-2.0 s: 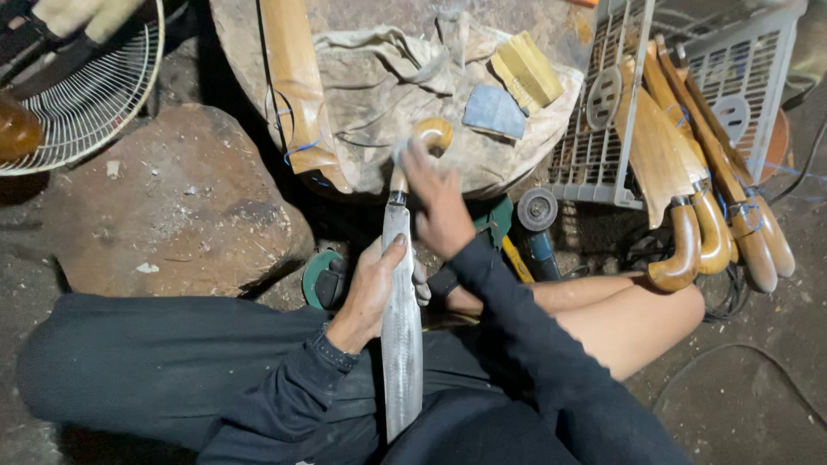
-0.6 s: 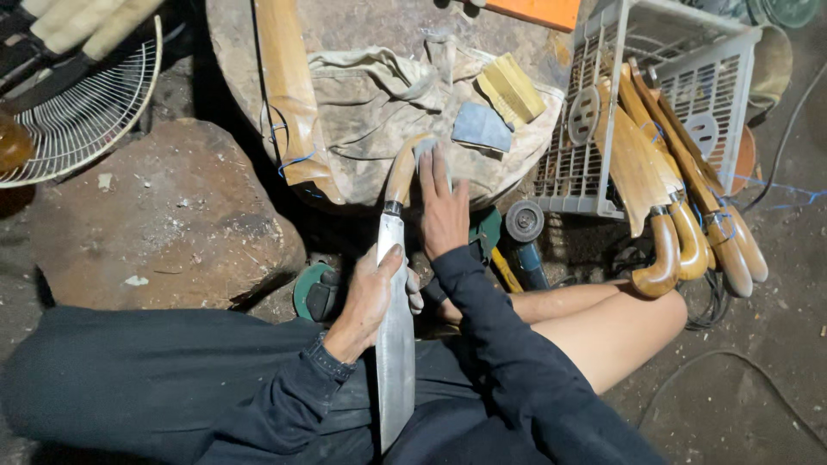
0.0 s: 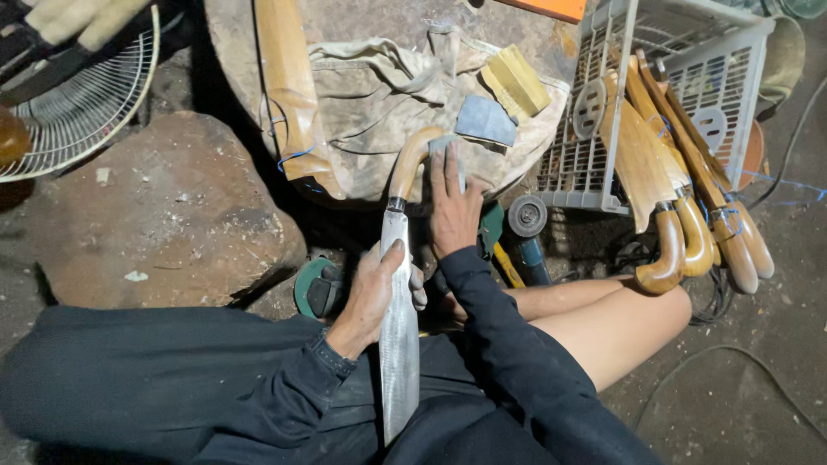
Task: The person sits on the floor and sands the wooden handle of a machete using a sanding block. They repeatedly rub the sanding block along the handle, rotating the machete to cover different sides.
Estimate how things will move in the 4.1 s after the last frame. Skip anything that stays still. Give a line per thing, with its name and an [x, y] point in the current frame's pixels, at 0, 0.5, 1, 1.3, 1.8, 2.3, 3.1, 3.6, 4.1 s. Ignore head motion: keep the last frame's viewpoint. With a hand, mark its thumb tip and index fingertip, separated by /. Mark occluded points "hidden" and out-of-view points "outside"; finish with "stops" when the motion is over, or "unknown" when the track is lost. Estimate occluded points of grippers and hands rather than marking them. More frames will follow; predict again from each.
machete with curved wooden handle: [398, 291] [395, 297] [394, 296] [387, 292] [394, 296] [392, 296] [394, 292] [393, 294] [380, 289]
small grey sanding pad: [443, 149] [415, 165] [446, 127] [448, 141] [444, 136] [408, 155] [438, 123] [404, 175] [404, 134]
left hand: [398, 241]/[412, 251] [396, 243]/[410, 252] [396, 243]/[406, 256] [399, 241]/[403, 254] [405, 247]/[408, 254] [407, 241]/[410, 251] [399, 236]/[404, 247] [396, 229]/[406, 246] [393, 217]/[399, 232]
right hand: [448, 189]/[439, 142] [432, 226]/[416, 169] [442, 190]/[443, 134] [456, 188]/[451, 131] [448, 177]/[433, 136] [438, 208]/[416, 159] [449, 182]/[443, 133] [442, 226]/[413, 167] [433, 209]/[408, 152]

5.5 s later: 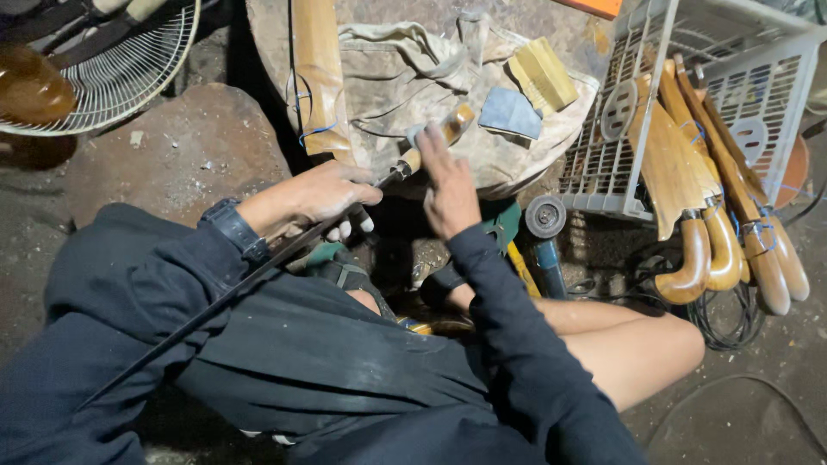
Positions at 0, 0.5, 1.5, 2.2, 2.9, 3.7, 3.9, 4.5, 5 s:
machete with curved wooden handle: [300, 240] [296, 249] [284, 242] [275, 244] [326, 69] [313, 58] [310, 64] [300, 74] [336, 75]
small grey sanding pad: [417, 136] [405, 158] [399, 162] [402, 167] [428, 127] [425, 164] [425, 166] [425, 154] [427, 172]
left hand: [375, 198]/[375, 203] [370, 203]/[373, 194] [359, 188]/[368, 209] [353, 201]/[352, 225] [375, 165]/[381, 176] [340, 46]/[356, 104] [335, 49]/[360, 102] [332, 71]/[345, 120] [391, 94]/[395, 101]
right hand: [436, 203]/[420, 139] [430, 203]/[412, 138] [441, 203]/[405, 142] [446, 210]/[401, 154] [435, 167]/[439, 128] [444, 208]/[425, 153] [440, 211]/[425, 152] [448, 221]/[429, 165] [437, 199]/[432, 145]

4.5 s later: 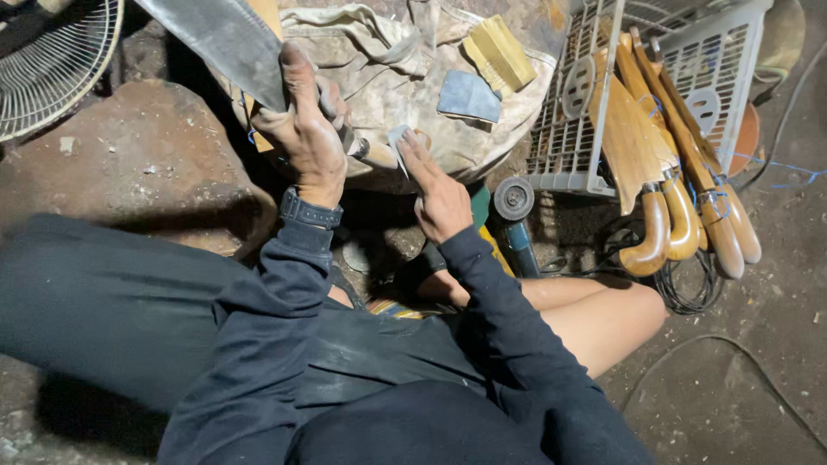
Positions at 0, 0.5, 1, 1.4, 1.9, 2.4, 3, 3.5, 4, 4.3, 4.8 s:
machete with curved wooden handle: [258, 67] [297, 67] [273, 72] [242, 83] [217, 84] [197, 106] [250, 271] [258, 275] [265, 275] [259, 273] [257, 282]
small grey sanding pad: [399, 145] [402, 163] [404, 169] [414, 156] [411, 139] [407, 156] [418, 125] [415, 179] [424, 165] [427, 174] [406, 112]
left hand: [290, 63]/[311, 113] [356, 85]/[363, 91] [338, 84]/[354, 114] [287, 85]/[324, 122] [257, 80]/[278, 83] [226, 85]/[264, 111] [435, 271]/[431, 265] [368, 219]/[368, 212] [370, 224]/[368, 211] [368, 217]/[369, 209] [366, 216]/[368, 214]
right hand: [428, 211]/[404, 156] [415, 190]/[405, 135] [416, 206]/[408, 149] [426, 210]/[418, 148] [421, 205]/[416, 147] [421, 193]/[422, 134] [436, 175]/[424, 127] [418, 228]/[419, 169] [428, 215]/[427, 160] [428, 214]/[429, 155] [424, 177]/[406, 129]

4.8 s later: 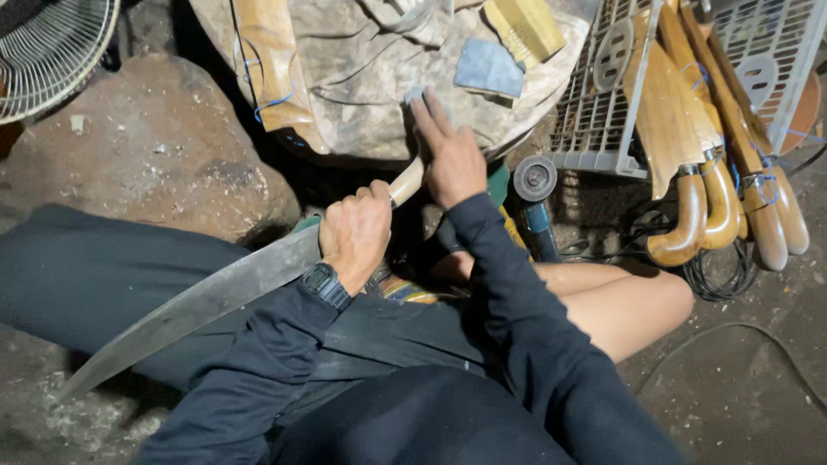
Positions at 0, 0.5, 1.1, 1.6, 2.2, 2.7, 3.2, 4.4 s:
machete with curved wooden handle: [265, 271] [261, 274] [268, 276] [296, 286] [304, 308] [423, 78] [450, 75] [411, 79]
small grey sanding pad: [416, 99] [405, 151] [403, 189] [451, 196] [496, 93] [617, 203] [528, 168] [448, 160]
left hand: [375, 208]/[376, 205] [377, 201]/[375, 204] [381, 212]/[378, 205] [399, 225]/[396, 210] [415, 248]/[411, 215] [477, 147]/[514, 154] [454, 133]/[475, 103] [413, 148]/[438, 140]
right hand: [435, 167]/[416, 118] [437, 203]/[399, 160] [435, 251]/[408, 196] [431, 225]/[458, 179] [492, 137]/[501, 93] [611, 211]/[614, 192] [547, 189]/[530, 171] [461, 210]/[448, 157]

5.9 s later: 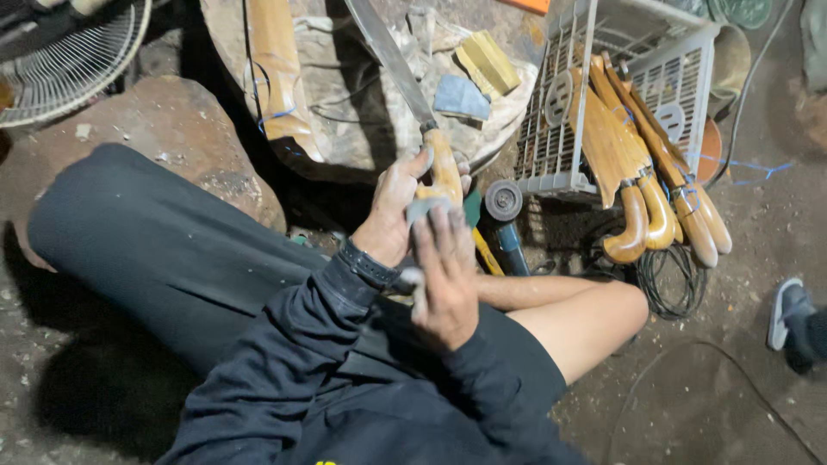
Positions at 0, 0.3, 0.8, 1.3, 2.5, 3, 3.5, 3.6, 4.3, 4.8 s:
machete with curved wooden handle: [417, 103] [407, 104] [379, 108] [386, 114] [388, 121] [386, 123] [372, 131] [367, 124] [370, 125] [376, 126]
small grey sanding pad: [426, 211] [428, 199] [370, 196] [377, 182] [368, 197] [415, 226] [410, 226] [399, 190] [404, 187] [409, 202]
left hand: [424, 148]/[447, 153] [407, 153]/[432, 156] [353, 155]/[389, 152] [355, 163]/[392, 159] [346, 170]/[393, 167] [386, 168]/[401, 179] [381, 174]/[394, 184] [375, 171]/[393, 175] [376, 174]/[391, 179] [379, 169]/[392, 171]
right hand: [425, 255]/[432, 199] [432, 261]/[433, 206] [379, 250]/[368, 200] [397, 233]/[374, 196] [395, 231]/[377, 198] [426, 284]/[416, 239] [400, 264]/[396, 217] [399, 250]/[393, 203] [388, 265]/[396, 198] [422, 268]/[407, 221]

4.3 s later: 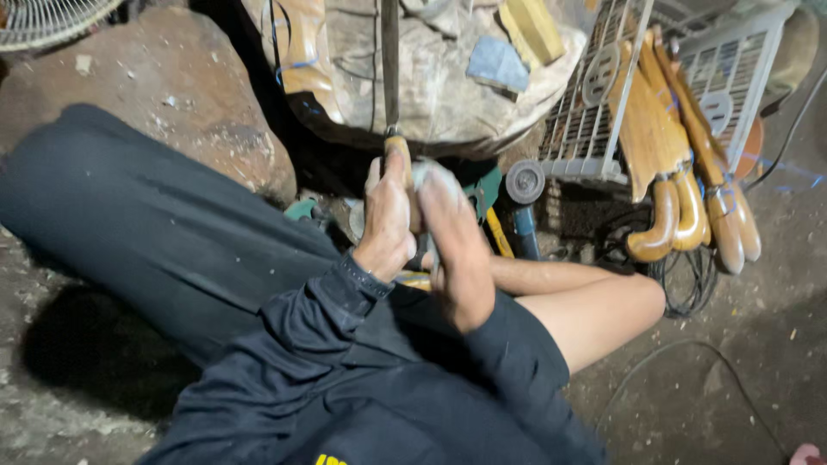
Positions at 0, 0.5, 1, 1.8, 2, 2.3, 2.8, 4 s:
small grey sanding pad: [429, 178] [429, 192] [437, 177] [424, 190] [424, 170] [439, 230] [447, 159] [429, 227]
left hand: [392, 152]/[407, 159] [397, 149]/[410, 150] [403, 141]/[418, 154] [393, 148]/[415, 155] [394, 156]/[409, 153] [390, 149]/[407, 159] [398, 146]/[420, 151] [366, 149]/[386, 150]
right hand: [402, 261]/[419, 190] [435, 263]/[426, 213] [424, 246]/[444, 198] [437, 250]/[416, 198] [418, 249]/[422, 188] [463, 295]/[453, 231] [426, 247]/[439, 197] [452, 292]/[437, 241]

